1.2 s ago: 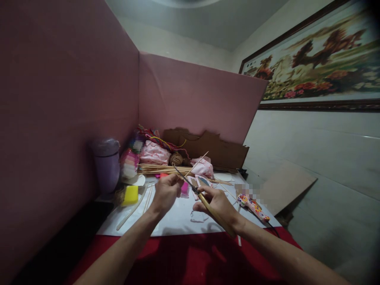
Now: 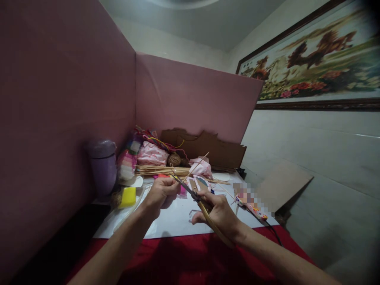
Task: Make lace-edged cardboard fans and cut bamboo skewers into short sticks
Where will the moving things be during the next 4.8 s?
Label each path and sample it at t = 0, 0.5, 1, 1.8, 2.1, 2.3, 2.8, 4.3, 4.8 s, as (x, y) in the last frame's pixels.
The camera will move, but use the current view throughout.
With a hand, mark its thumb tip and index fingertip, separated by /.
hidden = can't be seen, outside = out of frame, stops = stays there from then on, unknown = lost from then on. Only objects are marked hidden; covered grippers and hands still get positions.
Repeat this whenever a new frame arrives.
gold-handled scissors: (202, 206) (205, 204) (206, 205) (210, 199) (199, 199) (204, 199) stops
bamboo skewer: (183, 179) (186, 179) (184, 184) (178, 178) (182, 179) (186, 182) (186, 185) (157, 191) (166, 179)
left hand: (184, 183)/(173, 192) (186, 184)/(182, 192) (187, 192)/(178, 196) (182, 178)/(179, 184) (185, 180)/(180, 188) (187, 183)/(181, 194) (185, 188)/(182, 195) (156, 161)/(155, 171) (173, 175)/(170, 178)
right hand: (190, 219)/(195, 202) (192, 216)/(197, 199) (196, 226)/(200, 207) (214, 200)/(212, 196) (201, 196)/(204, 197) (197, 183)/(196, 180) (192, 186)/(188, 183) (166, 195)/(167, 204) (164, 197)/(167, 206)

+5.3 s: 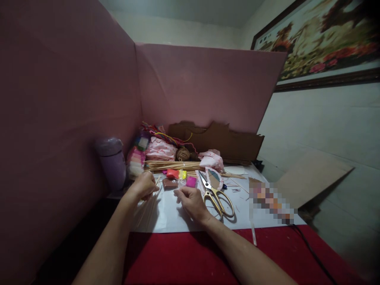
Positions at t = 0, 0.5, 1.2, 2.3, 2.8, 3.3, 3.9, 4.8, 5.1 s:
bamboo skewer: (156, 196) (155, 197) (155, 199) hidden hidden hidden hidden (150, 206) (150, 206)
short bamboo offcut: (182, 201) (184, 196) hidden (200, 203) stops
pair of bamboo skewers: hidden hidden hidden hidden hidden hidden hidden (207, 142) (177, 169)
right hand: (176, 190)/(176, 201) (179, 186)/(179, 194) (177, 191)/(179, 199) (210, 178)/(207, 177) stops

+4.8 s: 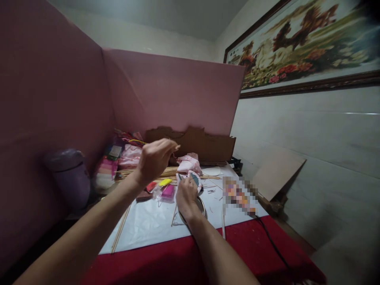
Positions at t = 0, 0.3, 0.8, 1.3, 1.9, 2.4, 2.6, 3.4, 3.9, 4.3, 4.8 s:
pair of bamboo skewers: (173, 150) (148, 181) (141, 189) (140, 193) (144, 211) stops
bamboo skewer: hidden hidden (148, 182) (152, 179) (155, 187) (160, 178) (159, 177) (154, 178) (160, 175) (166, 164) (161, 170)
left hand: (174, 150)/(177, 151) (151, 200)/(158, 197) (152, 214)/(152, 216) (154, 217)/(157, 219) (135, 207)/(146, 201) (122, 201)/(121, 204) (123, 210)/(122, 212) (122, 206)/(123, 208) (119, 200)/(118, 204) (155, 183)/(153, 183) (159, 192)/(162, 196)

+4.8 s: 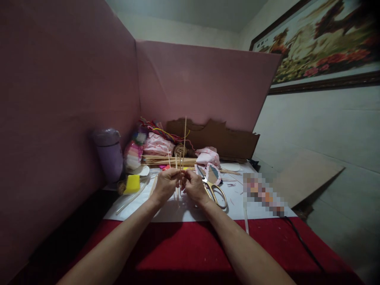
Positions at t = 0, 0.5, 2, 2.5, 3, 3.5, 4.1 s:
gold-handled scissors: (213, 190) (213, 190) (213, 190) (213, 190) (213, 190) (203, 186) (225, 181)
bamboo skewer: (184, 154) (183, 154) (179, 155) (180, 156) (176, 156) (178, 158) (178, 158)
left hand: (183, 174)/(185, 179) (180, 173)/(181, 174) (184, 154)/(185, 155) (185, 156)/(184, 163) (180, 159)/(180, 164) (182, 161)/(182, 162) (183, 160)/(182, 161)
right hand: (183, 177)/(182, 178) (181, 180)/(182, 182) (177, 183)/(179, 186) (178, 183)/(180, 185) (181, 186)/(177, 184) (209, 197)/(206, 184) (212, 182)/(218, 185)

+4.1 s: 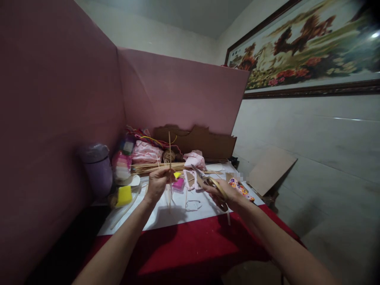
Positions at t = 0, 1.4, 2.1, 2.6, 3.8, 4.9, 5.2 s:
gold-handled scissors: (211, 186) (203, 190) (202, 189) (201, 189) (200, 191) stops
bamboo skewer: (170, 169) (179, 179) stops
left hand: (175, 171)/(174, 171) (181, 183)/(182, 190) (181, 184)/(179, 191) (181, 184)/(179, 192) (181, 180)/(180, 187) (178, 182)/(179, 186) (180, 178)/(176, 186)
right hand: (201, 187)/(206, 189) (198, 196)/(197, 190) (195, 195)/(196, 191) (194, 194)/(196, 191) (189, 200)/(196, 189) (190, 208)/(194, 189) (191, 202)/(194, 190)

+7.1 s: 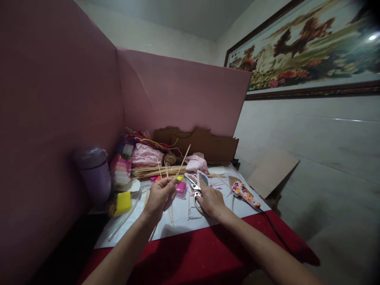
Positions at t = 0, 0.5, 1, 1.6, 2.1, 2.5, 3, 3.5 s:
gold-handled scissors: (197, 192) (203, 198) stops
bamboo skewer: (176, 179) (183, 183) (182, 183) (182, 186) (162, 196) (147, 188) (144, 209) (142, 213)
left hand: (180, 179)/(178, 184) (186, 187)/(184, 196) (183, 185)/(180, 195) (185, 187)/(181, 198) (169, 173)/(169, 177) (152, 164)/(149, 165) (151, 184)/(150, 192) (149, 186)/(145, 190)
right hand: (200, 194)/(201, 191) (190, 180)/(185, 178) unknown

